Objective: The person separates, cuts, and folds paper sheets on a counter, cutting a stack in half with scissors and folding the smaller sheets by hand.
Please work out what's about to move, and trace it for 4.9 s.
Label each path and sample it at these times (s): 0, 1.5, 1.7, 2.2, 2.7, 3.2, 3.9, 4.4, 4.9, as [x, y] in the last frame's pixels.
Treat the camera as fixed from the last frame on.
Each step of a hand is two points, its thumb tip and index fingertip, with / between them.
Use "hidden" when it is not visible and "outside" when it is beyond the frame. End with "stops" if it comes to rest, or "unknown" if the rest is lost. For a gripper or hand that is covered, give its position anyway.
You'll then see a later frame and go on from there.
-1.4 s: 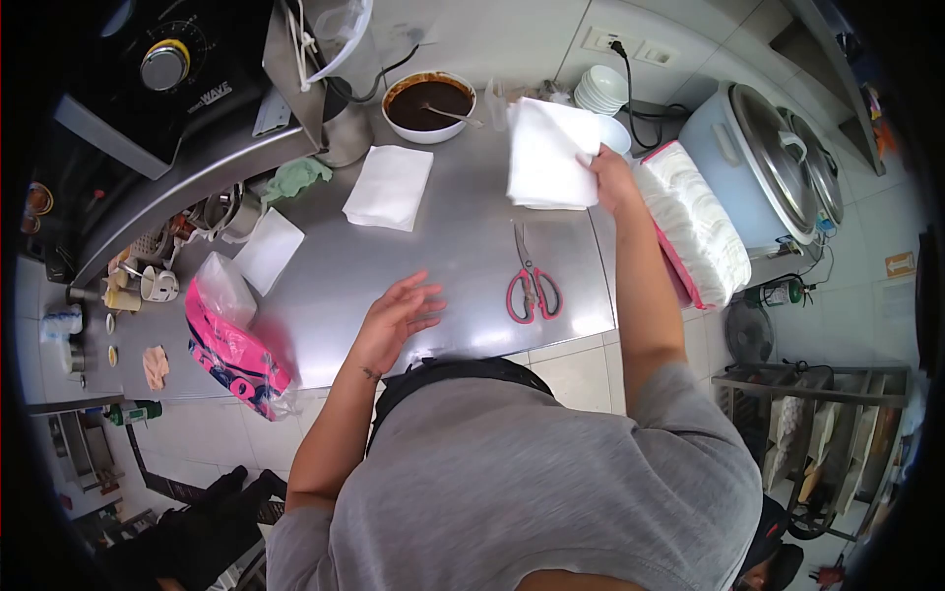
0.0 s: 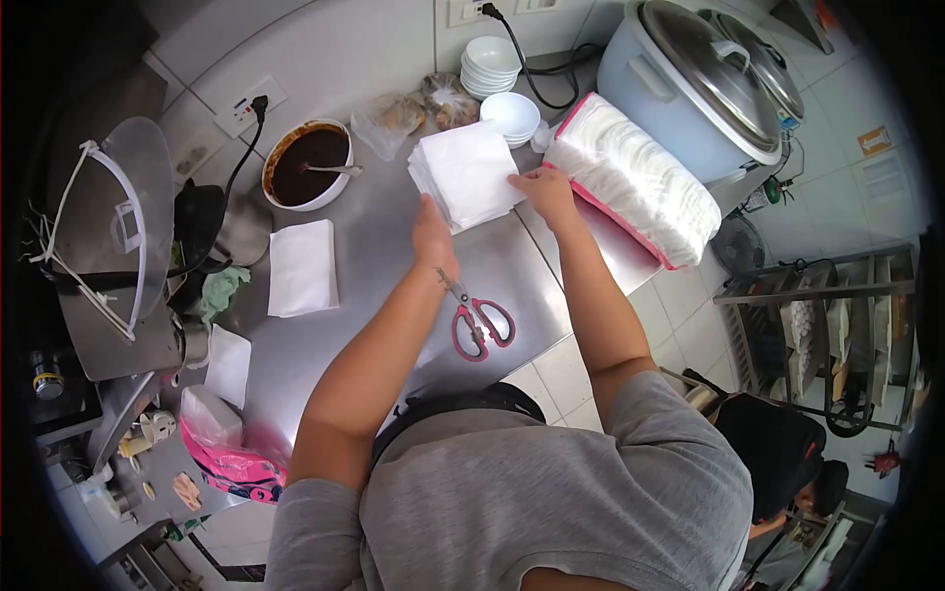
pink-handled scissors: [471, 312] [471, 312] [471, 312] [471, 312] [456, 287] [478, 291] stops
white paper napkin: [227, 365] [227, 365] [227, 365] [227, 365] [227, 365] [227, 365] [227, 365] [214, 379] [306, 435]
left hand: [424, 193]/[434, 205] [420, 201]/[430, 206] [421, 199]/[441, 207] [387, 262]/[394, 221] unknown
right hand: [511, 180]/[523, 185] [507, 179]/[519, 179] [495, 168]/[506, 174] [475, 242]/[484, 210] [451, 343]/[448, 308] [392, 367]/[376, 341] [316, 456]/[299, 432] [312, 439]/[301, 416] [339, 394]/[345, 358]

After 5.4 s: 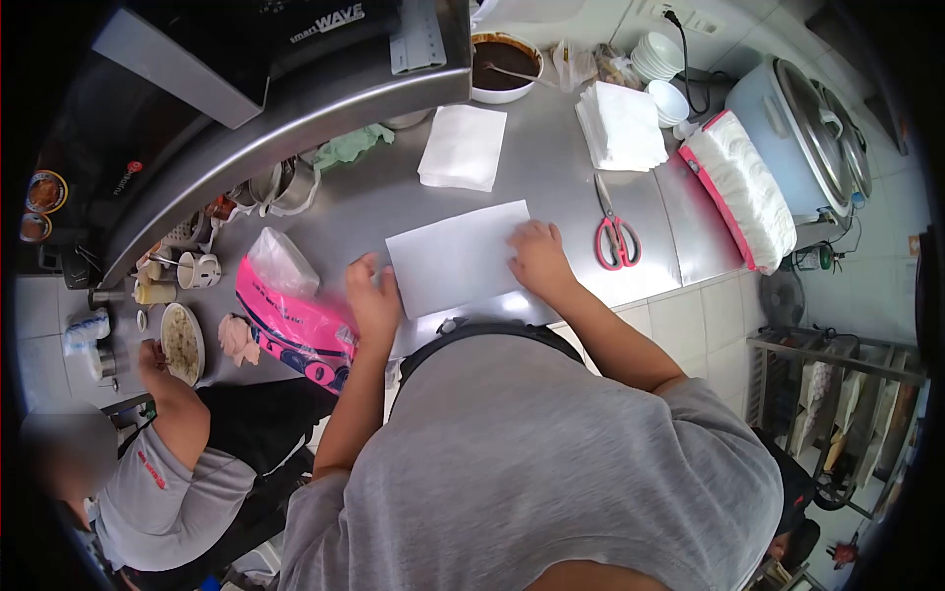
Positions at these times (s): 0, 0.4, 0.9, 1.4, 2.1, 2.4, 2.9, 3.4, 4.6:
white paper napkin: [461, 259] [480, 251] stops
white paper napkin: hidden [462, 145] [454, 172] [477, 236] [501, 215] [481, 231] [463, 213] [447, 206] [466, 258]
white paper napkin: hidden hidden hidden [443, 237] [397, 240] [359, 190] stops
left hand: [388, 272]/[380, 260] [448, 280]/[447, 259] [453, 258]/[434, 227] [434, 239]/[442, 229] [368, 241]/[372, 224] [398, 227]/[356, 199] [409, 246]/[403, 230] [427, 234]/[427, 219] [408, 261]/[403, 257]
right hand: [511, 255]/[507, 234] [461, 176]/[459, 168] [467, 164]/[465, 165] [471, 225]/[466, 229] [544, 183]/[532, 188] [523, 186]/[511, 195] [529, 181]/[515, 183] [474, 266]/[473, 195] [513, 223]/[515, 207]

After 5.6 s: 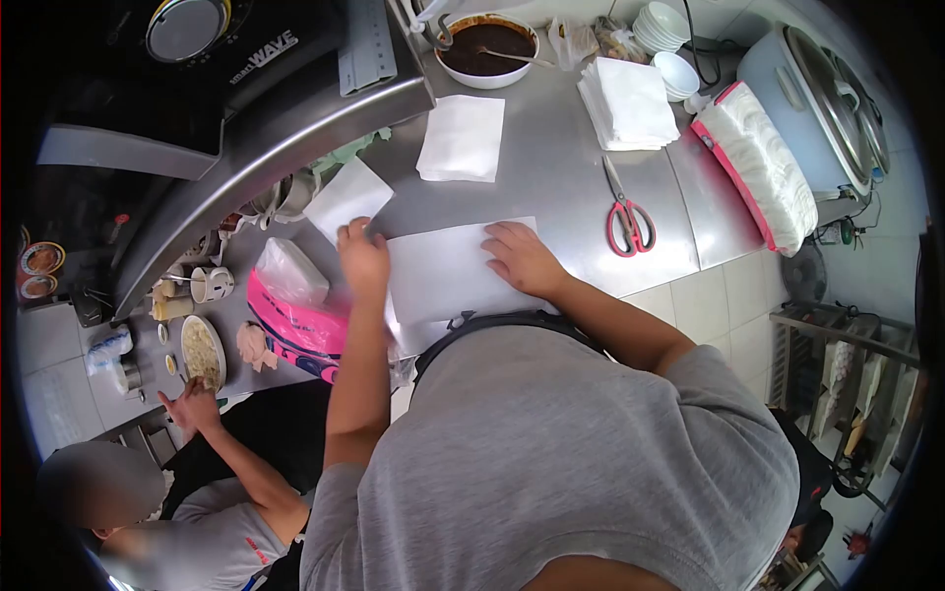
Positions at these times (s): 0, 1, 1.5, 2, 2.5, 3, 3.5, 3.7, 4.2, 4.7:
white paper napkin: [350, 199] [542, 213] [509, 246] [498, 254] [510, 245] [516, 243] [518, 242] stops
white paper napkin: hidden hidden hidden hidden hidden hidden hidden hidden [464, 132] [483, 165]
left hand: [376, 237]/[362, 222] [425, 225]/[434, 230] [417, 261]/[422, 264] [416, 262]/[422, 266] [415, 261]/[421, 260] [423, 275]/[423, 278] [427, 270]/[425, 274] [420, 267]/[415, 266] [532, 272]/[516, 225] [474, 207]/[407, 183]
right hand: [494, 263]/[487, 244] [533, 198]/[525, 204] [536, 221]/[537, 220] [509, 212]/[506, 205] [554, 223]/[551, 198] [567, 214]/[564, 185] [568, 211]/[567, 184] [558, 202]/[557, 178] [469, 166]/[465, 161] [509, 182]/[513, 184]

